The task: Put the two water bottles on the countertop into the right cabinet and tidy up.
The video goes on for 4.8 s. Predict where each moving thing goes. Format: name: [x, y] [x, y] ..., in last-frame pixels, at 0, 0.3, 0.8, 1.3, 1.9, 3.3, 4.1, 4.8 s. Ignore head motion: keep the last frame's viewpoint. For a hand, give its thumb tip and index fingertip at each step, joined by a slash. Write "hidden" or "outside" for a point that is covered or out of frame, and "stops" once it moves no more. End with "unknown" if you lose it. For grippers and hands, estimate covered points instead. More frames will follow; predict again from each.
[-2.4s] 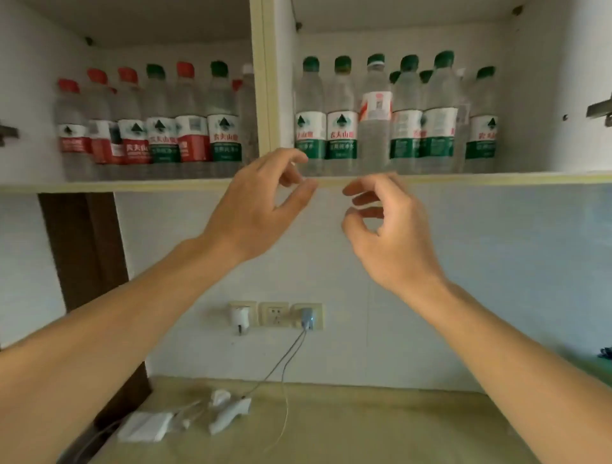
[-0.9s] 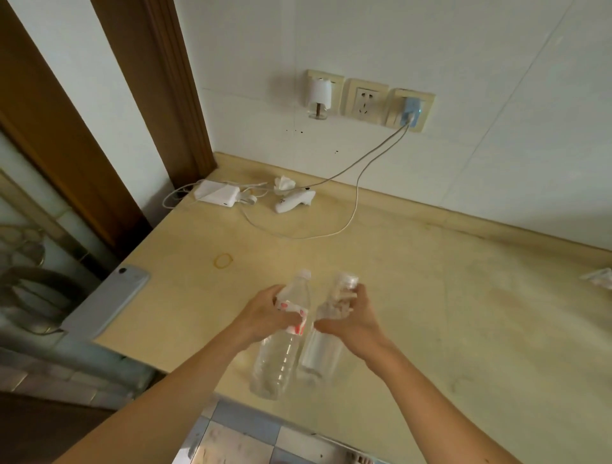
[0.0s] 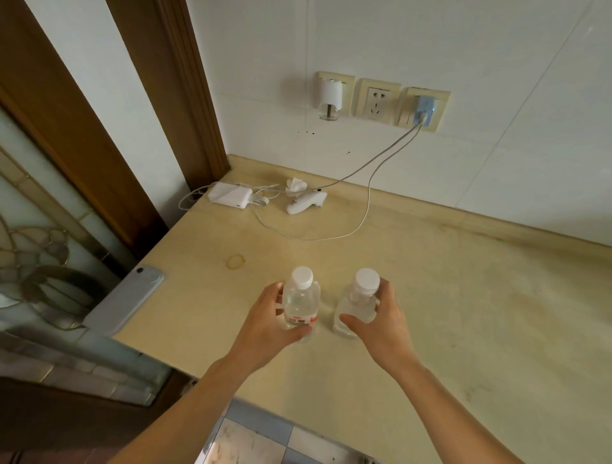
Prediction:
white-capped water bottle with red and white label: [300, 304] [301, 304] [329, 259] outside hidden hidden hidden hidden
clear square unlabeled water bottle: [357, 306] [354, 304] [395, 260] hidden hidden hidden hidden hidden
left hand: [315, 328]/[296, 286] [316, 333]/[302, 295] [344, 295]/[332, 261] unknown
right hand: [341, 318]/[365, 281] [343, 331]/[359, 294] [375, 292]/[393, 253] unknown

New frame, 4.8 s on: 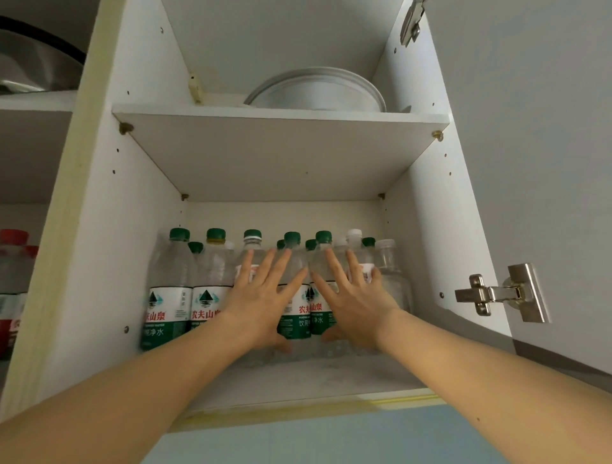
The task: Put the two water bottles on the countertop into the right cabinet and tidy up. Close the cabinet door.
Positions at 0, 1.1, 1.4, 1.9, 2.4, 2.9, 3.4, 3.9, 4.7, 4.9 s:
gray cabinet door, right-hinged: [545, 182] [545, 182] [545, 182] [545, 182] [545, 182] [545, 182] outside [555, 37] [322, 129] [317, 139]
left hand: [297, 343]/[303, 260] [196, 346]/[206, 258] [224, 346]/[228, 268] [230, 318]/[219, 279] [264, 276]/[290, 295] unknown
right hand: [320, 332]/[313, 265] [226, 349]/[214, 275] [257, 340]/[249, 259] [276, 321]/[291, 268] [419, 263]/[431, 197] unknown

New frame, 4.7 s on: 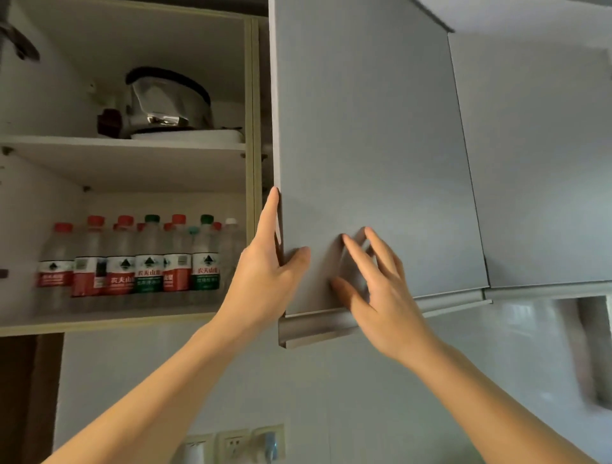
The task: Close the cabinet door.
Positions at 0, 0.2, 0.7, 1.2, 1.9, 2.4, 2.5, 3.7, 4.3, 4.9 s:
gray cabinet door, right-hinged: [375, 158] [368, 161] [364, 159] [302, 170] stops
gray cabinet door, left-hinged: hidden hidden outside outside outside outside outside outside [96, 156] [109, 169]
left hand: [306, 250]/[275, 190] [313, 247]/[260, 198] [296, 250]/[249, 218] [291, 256]/[250, 221] outside unknown
right hand: [336, 280]/[343, 234] [329, 278]/[335, 234] [326, 281]/[330, 239] [327, 280]/[332, 243] [40, 308]/[44, 265] unknown

